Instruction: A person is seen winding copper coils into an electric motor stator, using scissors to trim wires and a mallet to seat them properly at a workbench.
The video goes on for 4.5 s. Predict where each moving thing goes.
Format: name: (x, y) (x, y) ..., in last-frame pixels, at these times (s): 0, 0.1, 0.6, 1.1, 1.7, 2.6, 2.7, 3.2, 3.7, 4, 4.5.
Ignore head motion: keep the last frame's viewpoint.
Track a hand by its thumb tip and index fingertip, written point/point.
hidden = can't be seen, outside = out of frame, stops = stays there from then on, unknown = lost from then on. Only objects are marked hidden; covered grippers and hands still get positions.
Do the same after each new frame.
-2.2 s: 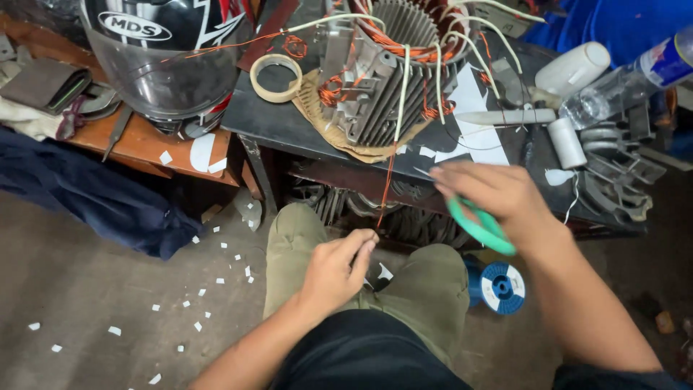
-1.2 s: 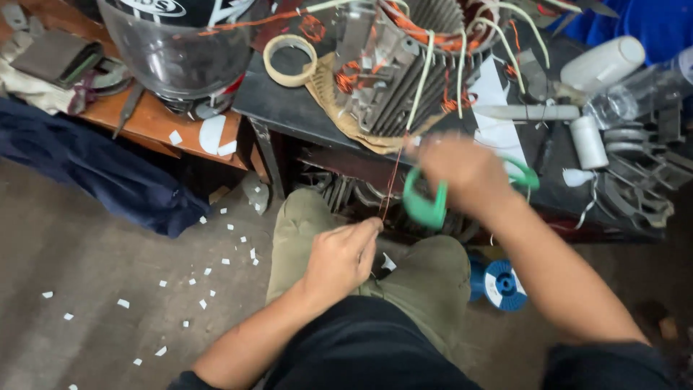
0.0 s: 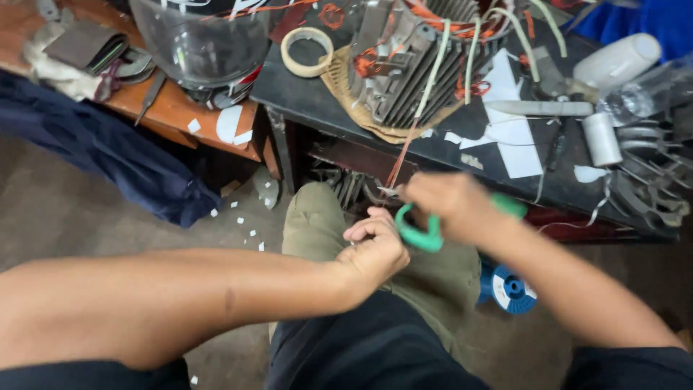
green-handled scissors: (442, 213) (448, 170) (424, 217) (439, 170) (412, 203) (478, 170) (488, 188) (451, 162) (432, 212) (473, 214) (477, 208)
copper wire lead with white sleeve: (401, 160) (397, 161) (396, 152) (404, 150) (436, 160) (451, 55) (443, 83) (409, 184) (414, 163) (437, 142) (437, 142)
left hand: (376, 213)/(370, 211) (376, 212)/(369, 210) (371, 223)/(362, 209) (356, 216)/(353, 211) (367, 233)/(379, 225) (425, 191)/(415, 194) (419, 200)/(406, 206) (401, 247)/(397, 247) (372, 233)/(374, 238) (353, 182)/(395, 212) (377, 200)/(411, 230)
right hand: (415, 198)/(418, 197) (427, 163)/(427, 156) (399, 194)/(406, 197) (412, 158)/(412, 167) (388, 177)/(378, 176) (446, 152)/(446, 143) (455, 165)/(455, 150) (422, 166)/(425, 163) (409, 191)/(409, 189) (442, 186)/(441, 183) (447, 194)/(437, 188)

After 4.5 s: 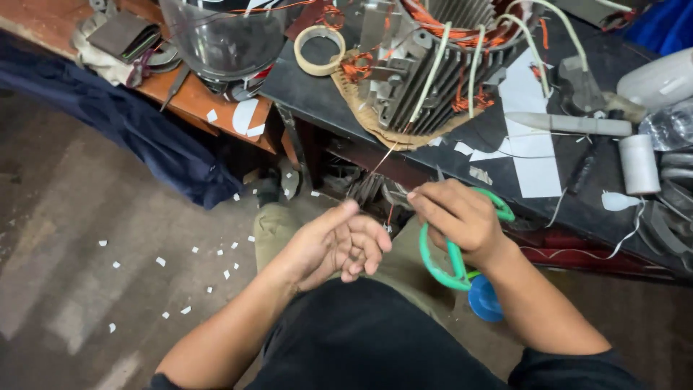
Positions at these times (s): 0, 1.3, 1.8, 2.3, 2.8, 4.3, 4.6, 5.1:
green-handled scissors: (453, 227) (451, 231) (451, 179) (459, 177) (432, 237) (461, 194) (427, 199) (447, 198)
copper wire lead with white sleeve: (389, 155) (404, 152) (398, 154) (368, 165) (373, 169) (372, 162) (386, 164) (397, 169)
left hand: (353, 207)/(387, 241) (365, 248)/(375, 253) (358, 253)/(370, 245) (339, 242)/(330, 239) (345, 244)/(332, 247) (334, 241)/(339, 233) (357, 245)/(377, 246) (381, 248)/(396, 258)
right hand: (423, 210)/(414, 201) (402, 210)/(409, 209) (425, 155)/(418, 144) (421, 172)/(415, 160) (388, 226)/(380, 213) (417, 181)/(422, 160) (397, 176)/(395, 170) (416, 176)/(414, 172)

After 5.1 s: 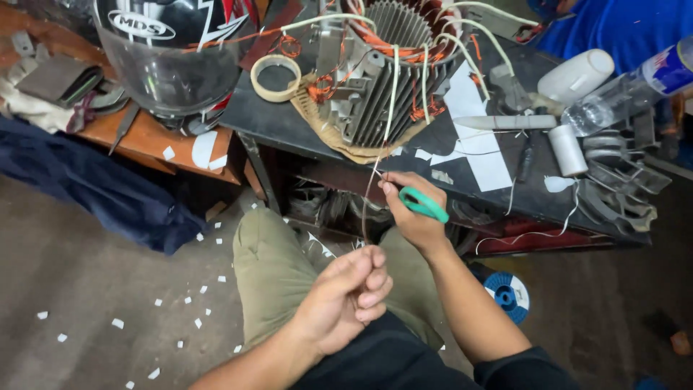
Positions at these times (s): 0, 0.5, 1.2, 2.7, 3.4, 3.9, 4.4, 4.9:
green-handled scissors: (417, 200) (429, 222) (416, 267) (440, 172) (409, 215) (405, 242) (408, 237) (417, 179)
copper wire lead with white sleeve: (374, 175) (374, 187) (371, 189) (374, 177) (360, 182) (356, 186) stops
left hand: (366, 256)/(381, 264) (329, 267)/(351, 253) (344, 262)/(360, 269) (328, 260)/(346, 255) (329, 259)/(345, 264) (329, 254)/(342, 259) (332, 274)/(327, 279) (343, 274)/(333, 287)
right hand: (385, 184)/(383, 181) (399, 193)/(400, 191) (377, 269)/(375, 257) (396, 164)/(400, 172) (382, 197)/(375, 199) (370, 229)/(367, 220) (377, 221)/(374, 219) (386, 177)/(385, 175)

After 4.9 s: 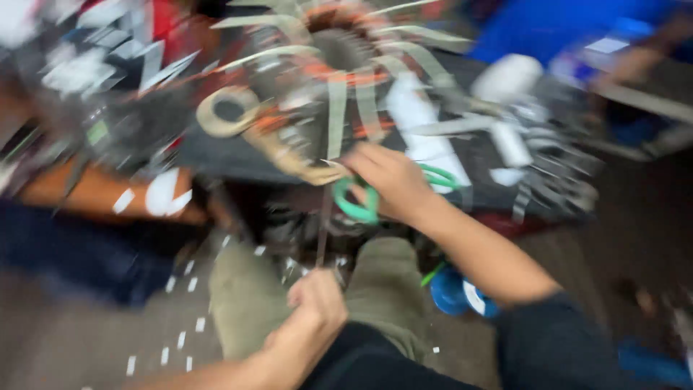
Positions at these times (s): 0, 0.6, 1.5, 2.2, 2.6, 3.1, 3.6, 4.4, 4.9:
green-handled scissors: (379, 190) (371, 227) (385, 283) (381, 257) (383, 255) (377, 198) (372, 293) (367, 272) (402, 249)
left hand: (319, 290)/(312, 305) (308, 276)/(314, 265) (314, 278)/(321, 265) (310, 282)/(315, 268) (305, 283)/(309, 271) (294, 287)/(305, 269) (301, 287)/(305, 271) (305, 294)/(309, 284) (300, 286)/(311, 278)
right hand: (350, 191)/(349, 190) (338, 220)/(334, 206) (344, 272)/(346, 261) (344, 256)/(349, 251) (346, 234)/(351, 238) (353, 189)/(353, 198) (333, 284)/(337, 277) (329, 271)/(330, 259) (356, 238)/(356, 221)

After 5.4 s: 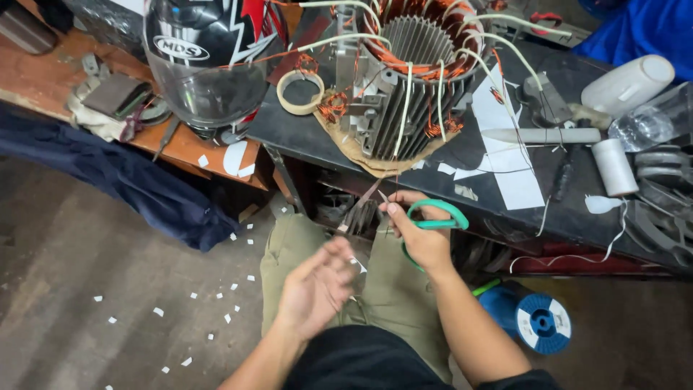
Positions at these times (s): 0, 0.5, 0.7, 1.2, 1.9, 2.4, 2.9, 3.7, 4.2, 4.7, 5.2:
green-handled scissors: (424, 220) (415, 216) (429, 222) (408, 262) (439, 240) (448, 194) (441, 215) (406, 273) (428, 270) (409, 225) (415, 230)
copper wire lead with white sleeve: (376, 186) (380, 165) (394, 187) (377, 189) (380, 193) (377, 196) (380, 195) (375, 193) (396, 191) (364, 189) (370, 188)
left hand: (325, 251)/(341, 243) (306, 212)/(318, 227) (372, 270)/(382, 275) (344, 265)/(348, 278) (348, 272)/(347, 286) (359, 274)/(351, 288) (352, 275)/(349, 291) (350, 282)/(350, 286) (346, 289)/(344, 301) (310, 253)/(357, 274) (331, 250)/(348, 266)
right hand: (391, 204)/(386, 205) (384, 205)/(383, 205) (393, 208)/(394, 203) (369, 258)/(374, 244) (399, 213)/(399, 224) (414, 178)/(416, 193) (407, 187)/(409, 196) (370, 260)/(373, 251) (385, 250)/(385, 249) (379, 208)/(371, 212) (391, 208)/(390, 211)

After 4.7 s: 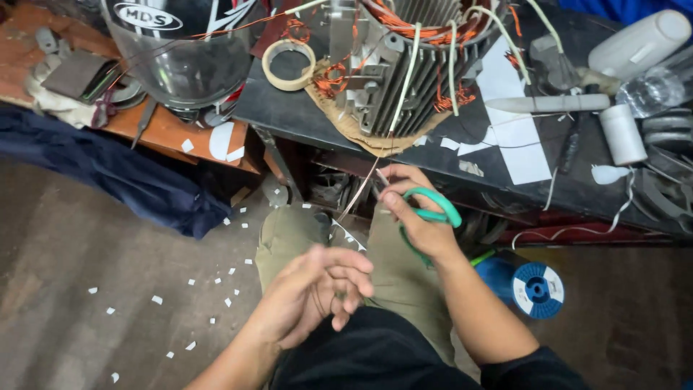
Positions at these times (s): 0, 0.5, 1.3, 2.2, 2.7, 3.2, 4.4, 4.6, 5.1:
green-handled scissors: (420, 211) (427, 216) (451, 281) (473, 243) (479, 174) (465, 189) (436, 278) (432, 295) (473, 228)
copper wire lead with white sleeve: (370, 173) (376, 172) (400, 176) (405, 172) (401, 180) (401, 178) (386, 175) (382, 181) (408, 182)
left hand: (318, 249)/(369, 268) (339, 243)/(357, 258) (369, 280)/(365, 279) (360, 278)/(350, 289) (359, 283)/(354, 282) (350, 274)/(343, 283) (355, 281)/(351, 280) (352, 286)/(353, 279) (327, 201)/(337, 195)
right hand: (388, 194)/(378, 198) (400, 193)/(398, 196) (406, 276)/(402, 262) (421, 215)/(423, 219) (431, 163)/(435, 176) (432, 171)/(428, 183) (397, 270)/(393, 255) (397, 282)/(392, 268) (444, 199)/(441, 182)

